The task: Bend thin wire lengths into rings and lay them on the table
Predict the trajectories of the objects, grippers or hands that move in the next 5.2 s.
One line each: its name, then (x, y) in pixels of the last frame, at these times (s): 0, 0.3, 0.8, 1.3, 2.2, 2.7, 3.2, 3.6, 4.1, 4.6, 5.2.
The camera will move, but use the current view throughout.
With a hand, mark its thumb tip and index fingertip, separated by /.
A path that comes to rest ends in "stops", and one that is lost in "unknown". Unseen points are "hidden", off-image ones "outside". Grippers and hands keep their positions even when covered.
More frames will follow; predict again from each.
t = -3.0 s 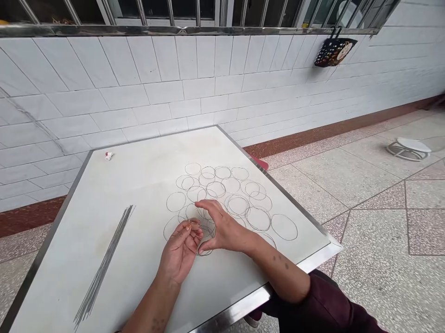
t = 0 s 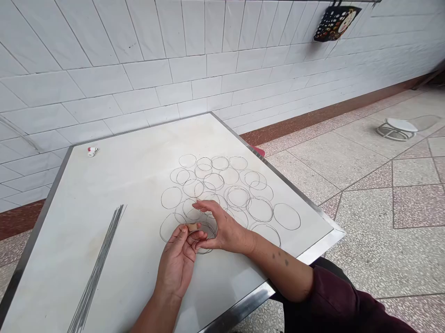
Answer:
left hand: (190, 227)/(190, 228) (190, 227)/(192, 230) (189, 226)/(190, 228) (187, 226)/(194, 223) (189, 225)/(191, 225) (191, 231)/(189, 230) (195, 235)/(192, 233) stops
right hand: (197, 252)/(197, 203) (198, 250)/(198, 203) (198, 247)/(198, 200) (198, 244)/(199, 199) (200, 245)/(198, 201) (201, 250)/(196, 203) (201, 257)/(195, 206) (200, 261)/(200, 200) (199, 259)/(196, 205) (200, 258)/(197, 209) (199, 249)/(197, 208)

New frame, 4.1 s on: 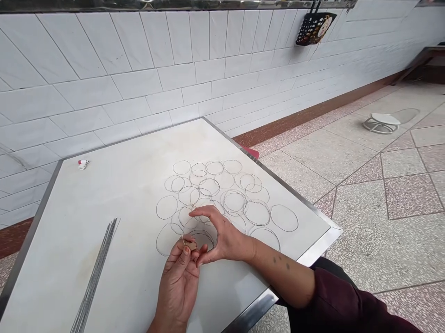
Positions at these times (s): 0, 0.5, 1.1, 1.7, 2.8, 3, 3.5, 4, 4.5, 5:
thin wire loop: (199, 237) (200, 239) (200, 237) (198, 235) (208, 240) (210, 234) (207, 242) (209, 248) (215, 251) (219, 252)
left hand: (189, 245)/(190, 243) (193, 246)/(193, 244) (192, 243)/(190, 243) (188, 241)/(189, 245) (190, 240)/(195, 232) (199, 244)/(201, 237) (192, 240)/(193, 236) (198, 244)/(200, 246) (201, 248)/(202, 247) (205, 252)/(209, 256)
right hand: (197, 272)/(191, 215) (198, 271)/(192, 219) (197, 261)/(192, 218) (197, 265)/(192, 214) (209, 222)/(205, 222) (210, 217)/(208, 217) (206, 227)/(203, 226) (201, 240)/(195, 239) (203, 242)/(202, 243) (204, 244)/(203, 249)

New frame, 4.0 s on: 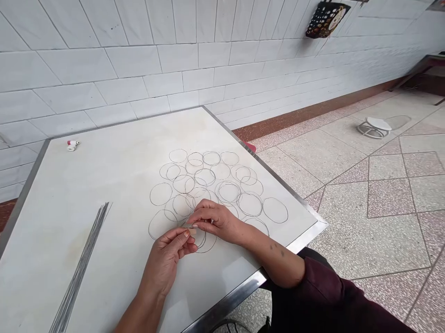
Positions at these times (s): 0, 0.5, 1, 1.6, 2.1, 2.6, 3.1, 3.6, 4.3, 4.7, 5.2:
thin wire loop: (201, 234) (206, 237) (211, 239) (189, 231) (190, 230) (190, 230) (190, 228) (190, 227) (195, 221) stops
left hand: (190, 230)/(193, 232) (193, 234)/(195, 234) (197, 238)/(201, 241) (172, 225)/(172, 225) (175, 226)/(173, 226) (176, 227)/(174, 227) (174, 225)/(172, 229) (176, 227)/(171, 232) (183, 230)/(183, 236) (185, 230)/(184, 235) (184, 230)/(191, 239)
right hand: (194, 227)/(188, 225) (196, 228)/(194, 230) (197, 230)/(196, 235) (188, 243)/(187, 236) (185, 238)/(180, 234) (186, 234)/(184, 236) (192, 228)/(189, 230) (192, 228)/(188, 236) (188, 254)/(190, 194) (188, 249)/(190, 196) (188, 250)/(188, 199)

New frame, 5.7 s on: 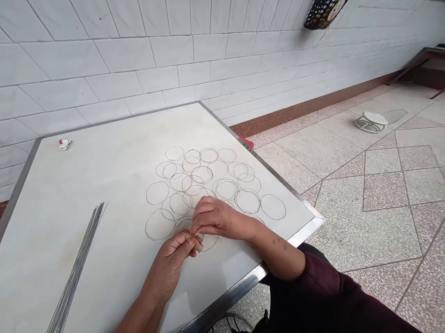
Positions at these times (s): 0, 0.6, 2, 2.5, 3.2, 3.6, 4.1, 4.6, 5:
thin wire loop: (205, 233) (206, 235) (200, 245) (200, 241) (197, 239) (192, 230) (193, 236) (211, 305) outside
left hand: (195, 236)/(201, 251) (191, 232)/(195, 240) (189, 233)/(195, 241) (190, 232)/(196, 240) (173, 226)/(178, 222) (177, 226)/(178, 218) (182, 229)/(187, 231) (198, 297)/(203, 302) outside
right hand: (193, 236)/(191, 233) (195, 228)/(197, 231) (198, 227)/(191, 230) (197, 222)/(191, 227) (201, 222)/(197, 224) (198, 216)/(198, 218) (191, 226)/(188, 230) (203, 295)/(196, 287) outside

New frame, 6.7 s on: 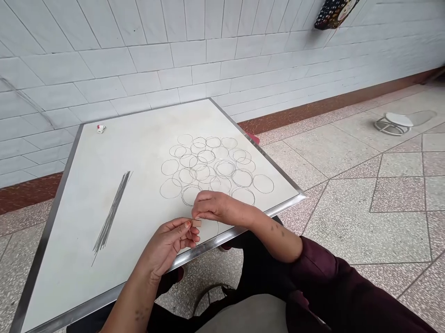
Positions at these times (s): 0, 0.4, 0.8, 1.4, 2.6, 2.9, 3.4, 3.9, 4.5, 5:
thin wire loop: (206, 228) (206, 223) (206, 222) (204, 217) (195, 226) (195, 228) (193, 225) (192, 226) (192, 229) (196, 239)
left hand: (192, 221)/(197, 225) (193, 222)/(194, 223) (195, 224)/(193, 223) (196, 222)/(195, 222) (189, 224)/(185, 229) (188, 227)/(185, 231) (183, 234)/(180, 238) (183, 236)/(181, 240) (183, 238)/(181, 240) (186, 246)/(187, 249)
right hand: (196, 218)/(194, 222) (192, 218)/(191, 220) (193, 217)/(191, 220) (195, 226)/(187, 207) (188, 245)/(180, 215) (186, 253)/(180, 209) (186, 257)/(202, 193) (183, 256)/(198, 194) (183, 257)/(194, 202) (199, 261)/(197, 214)

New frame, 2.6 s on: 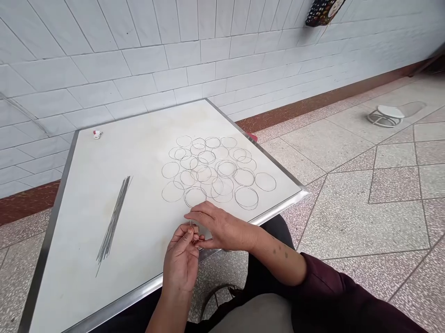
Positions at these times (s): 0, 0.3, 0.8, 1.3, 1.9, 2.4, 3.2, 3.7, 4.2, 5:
thin wire loop: (201, 229) (201, 231) (199, 228) (199, 230) (199, 233) (203, 243) (215, 256) (216, 256) (213, 258) (205, 256)
left hand: (195, 227)/(191, 233) (194, 231)/(191, 235) (190, 239)/(187, 242) (190, 241)/(188, 245) (190, 243)/(188, 244) (194, 251)/(195, 254) (203, 252)/(207, 263) (203, 253)/(208, 254) (202, 251)/(205, 261) (193, 246)/(193, 235)
right hand: (195, 249)/(185, 219) (193, 258)/(185, 213) (193, 261)/(206, 195) (191, 261)/(202, 196) (191, 262)/(199, 205) (208, 266)/(203, 217) (206, 255)/(203, 254) (206, 246)/(204, 248) (205, 250)/(199, 252) (198, 239)/(195, 239)

